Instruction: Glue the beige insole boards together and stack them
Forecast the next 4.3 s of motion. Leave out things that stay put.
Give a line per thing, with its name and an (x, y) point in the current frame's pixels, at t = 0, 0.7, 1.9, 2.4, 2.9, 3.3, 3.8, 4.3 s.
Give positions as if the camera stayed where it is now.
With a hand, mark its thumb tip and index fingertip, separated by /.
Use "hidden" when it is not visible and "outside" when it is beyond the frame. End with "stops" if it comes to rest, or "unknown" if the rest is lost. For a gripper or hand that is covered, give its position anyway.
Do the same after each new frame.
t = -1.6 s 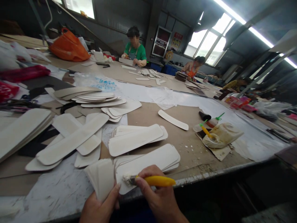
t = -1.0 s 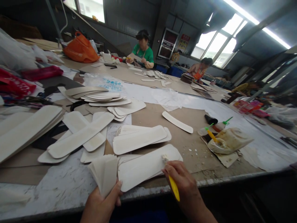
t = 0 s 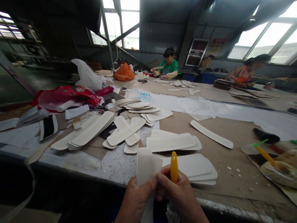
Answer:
yellow-handled glue brush: (174, 183) (223, 188) (158, 159) (158, 161) (157, 161) (205, 169) (202, 168) (199, 167)
bundle of beige fabric strips: (146, 173) (144, 183) (137, 162) (140, 159) (143, 157) (141, 158) (142, 160) (142, 162)
beige fabric strip: (156, 170) (220, 185) (184, 188) (178, 188) (173, 185) (173, 178) (171, 179) (168, 182)
left hand: (161, 176)/(161, 179) (158, 186)/(156, 206) (147, 168)/(146, 178) (150, 163)/(147, 174) (153, 163)/(148, 173) (152, 164)/(146, 176) (153, 168)/(147, 178) (154, 170)/(147, 179)
right hand: (157, 173)/(160, 178) (207, 176)/(209, 190) (160, 166)/(165, 166) (160, 167)/(163, 171) (160, 169)/(161, 170) (200, 171)/(200, 175) (204, 169)/(205, 172) (204, 169)/(203, 172)

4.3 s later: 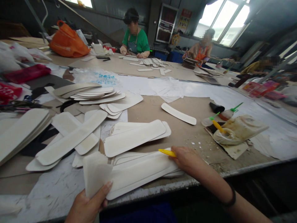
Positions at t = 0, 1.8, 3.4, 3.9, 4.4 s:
yellow-handled glue brush: (169, 153) (193, 171) hidden (256, 135) (230, 143)
bundle of beige fabric strips: (97, 177) (83, 196) hidden hidden (89, 183)
beige insole board: (142, 174) (147, 176) (136, 134) stops
beige fabric strip: (142, 173) (147, 174) (136, 134) stops
left hand: (114, 181)/(106, 196) (99, 186)/(102, 191) unknown
right hand: (172, 155)/(172, 157) (178, 158)/(185, 171) unknown

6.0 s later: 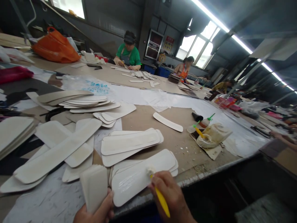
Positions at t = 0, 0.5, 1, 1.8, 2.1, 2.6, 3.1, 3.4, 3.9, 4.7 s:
yellow-handled glue brush: (159, 193) (155, 197) (172, 170) (147, 201) (149, 200) (158, 192) (149, 177) (131, 169) (126, 172) (168, 167)
bundle of beige fabric strips: (95, 190) (94, 192) (84, 200) (103, 212) (99, 208) (107, 214) (79, 208) (88, 197) (94, 188) (96, 187)
beige fabric strip: hidden hidden hidden (124, 203) (124, 205) (137, 213) (153, 216) (148, 199) (147, 197) (143, 182)
right hand: (155, 184)/(150, 183) (150, 191)/(145, 188) (162, 169)/(160, 171) (128, 201)/(132, 199) (128, 197)/(131, 199) (145, 183)/(142, 183) (141, 190)/(148, 193) (129, 181)/(136, 181) (127, 181)/(131, 180) (163, 174)/(167, 177)

